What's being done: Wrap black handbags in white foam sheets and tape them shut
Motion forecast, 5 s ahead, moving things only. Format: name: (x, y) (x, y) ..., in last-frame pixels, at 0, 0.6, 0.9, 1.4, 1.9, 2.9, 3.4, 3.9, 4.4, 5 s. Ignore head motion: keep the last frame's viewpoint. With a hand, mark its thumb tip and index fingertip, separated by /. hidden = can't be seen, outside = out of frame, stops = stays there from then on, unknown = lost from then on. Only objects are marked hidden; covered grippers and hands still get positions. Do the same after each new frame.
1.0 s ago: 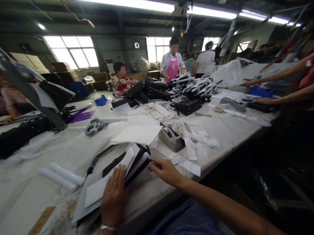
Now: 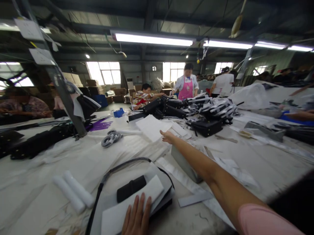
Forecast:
black handbag with white foam padding: (132, 201) (125, 208) (127, 208) (126, 209) (126, 209) (125, 205) (132, 210) (137, 219) (137, 218) (128, 213)
short white foam strip: (194, 198) (194, 198) (192, 202) (207, 158) (207, 162) stops
long thin white foam strip: hidden hidden hidden hidden (191, 185) outside (165, 169) (162, 166) (146, 164) (155, 181)
left hand: (139, 215)/(150, 199) (142, 216)/(141, 194) (143, 215)/(142, 194) unknown
right hand: (157, 128)/(158, 128) (190, 191)/(184, 182) (195, 201)/(189, 195) (208, 157)/(204, 154) (200, 197)/(199, 195) (153, 213)/(149, 196) (180, 173)/(174, 170) (137, 177)/(143, 172) (140, 170)/(144, 169) (162, 192)/(148, 191)

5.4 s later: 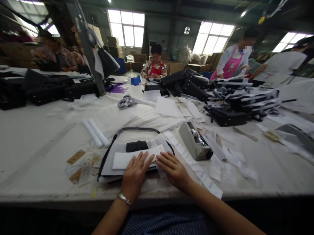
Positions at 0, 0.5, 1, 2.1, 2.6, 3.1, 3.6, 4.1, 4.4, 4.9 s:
long thin white foam strip: (156, 148) (159, 156) (158, 146) (159, 145) (162, 147) (162, 149) (163, 151) (161, 154) (163, 153) (165, 154)
left hand: (143, 167)/(153, 156) (144, 167)/(155, 158) (143, 166)/(154, 157) (154, 168)/(156, 158) (155, 169)/(157, 158) (155, 173)/(158, 162) stops
right hand: (168, 167)/(156, 161) (168, 158)/(160, 150) (155, 169)/(152, 152) (153, 160)/(150, 150) (150, 145)/(153, 145) (155, 147)/(158, 147) (157, 148)/(156, 148) (156, 194)/(153, 183) (157, 187)/(156, 187) (168, 199)/(161, 198)

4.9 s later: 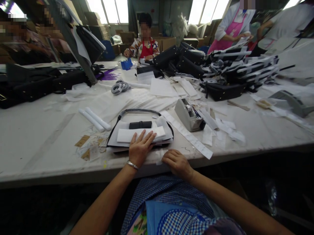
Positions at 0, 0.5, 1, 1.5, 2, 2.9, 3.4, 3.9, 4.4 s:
long thin white foam strip: (161, 129) (161, 128) (161, 128) (160, 128) (161, 127) (160, 129) (160, 132) (161, 131) (158, 136)
left hand: (154, 143)/(156, 134) (154, 144)/(155, 133) (154, 144)/(155, 132) (153, 144)/(156, 134) (153, 144)/(157, 135) (157, 144)/(159, 136) (155, 144)/(159, 136) (154, 144)/(160, 136) (153, 144)/(156, 142)
right hand: (166, 161)/(160, 162) (165, 160)/(158, 161) (166, 162)/(159, 163) (163, 163)/(159, 159) (163, 142)/(156, 136) (170, 147)/(160, 139) (163, 162)/(157, 162) (168, 167)/(160, 167) (159, 131)/(155, 132)

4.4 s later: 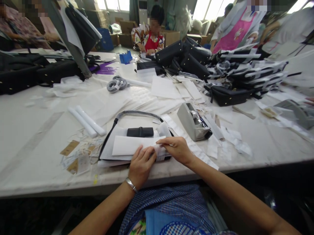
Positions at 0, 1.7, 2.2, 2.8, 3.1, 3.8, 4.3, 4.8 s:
piece of clear tape: hidden hidden (211, 136) (212, 139) (197, 145) (158, 145) (158, 144) (158, 139)
left hand: (153, 157)/(157, 154) (150, 155)/(157, 147) (151, 156)/(158, 147) (152, 156)/(158, 146) (152, 156)/(157, 146) (152, 155)/(156, 146) (152, 156)/(159, 148) (152, 156)/(159, 148)
right hand: (162, 143)/(157, 143) (196, 110)/(196, 115) (212, 137)/(212, 141) (213, 139)/(213, 141) (205, 147)/(198, 148) (160, 144)/(159, 144) (156, 142)/(157, 137) (155, 137)/(157, 130)

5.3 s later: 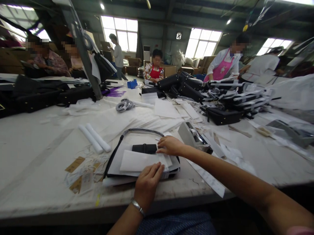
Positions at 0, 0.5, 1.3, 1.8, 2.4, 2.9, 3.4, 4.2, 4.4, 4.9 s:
black handbag with white foam padding: (142, 160) (144, 160) (150, 156) (150, 155) (145, 151) (144, 153) (144, 153) (143, 147) (142, 143) (143, 144)
long thin white foam strip: (165, 161) (165, 162) (172, 151) (167, 146) (162, 138) (161, 138) (160, 139) (155, 131) (152, 128) (157, 129)
long thin white foam strip: hidden hidden hidden hidden hidden (183, 149) (182, 153) (144, 171) (142, 172) (152, 196)
left hand: (158, 173)/(164, 165) (158, 175)/(165, 166) (138, 178)/(144, 162) (135, 178)/(139, 166) (134, 179)/(132, 165) (134, 178)/(131, 165) (134, 178)/(129, 164) (131, 174)/(124, 161) (130, 172)/(122, 159) (130, 167)/(124, 154)
right hand: (157, 152)/(158, 148) (155, 155)/(157, 149) (180, 164)/(172, 156) (163, 172)/(164, 165) (165, 177)/(159, 170) (191, 161)/(191, 162) (184, 164)/(182, 164) (136, 156)/(134, 157) (146, 166)/(144, 158) (155, 190)/(155, 182)

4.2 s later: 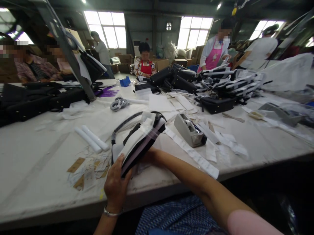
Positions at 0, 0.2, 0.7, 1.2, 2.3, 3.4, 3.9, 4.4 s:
black handbag with white foam padding: (139, 141) (137, 138) (139, 138) (148, 150) (144, 157) (150, 155) stops
long thin white foam strip: (149, 125) (146, 123) (151, 122) (166, 139) hidden (167, 148) (168, 144) (168, 143)
long thin white foam strip: (143, 164) (141, 165) (152, 185) (145, 197) (127, 140) (136, 171) (137, 166) (137, 166)
left hand: (131, 168)/(122, 156) (129, 166)/(120, 154) (129, 161)/(121, 149) (136, 174)/(138, 163) (139, 182)/(145, 171) (139, 183)/(136, 171) (140, 183)/(142, 170) (141, 183)/(144, 171)
right hand: (134, 152)/(133, 152) (144, 159)/(142, 152) (154, 179)/(154, 172) (144, 192)/(137, 187) (124, 131)/(125, 131) (145, 183)/(137, 185) (136, 155)/(132, 148) (140, 170)/(133, 154)

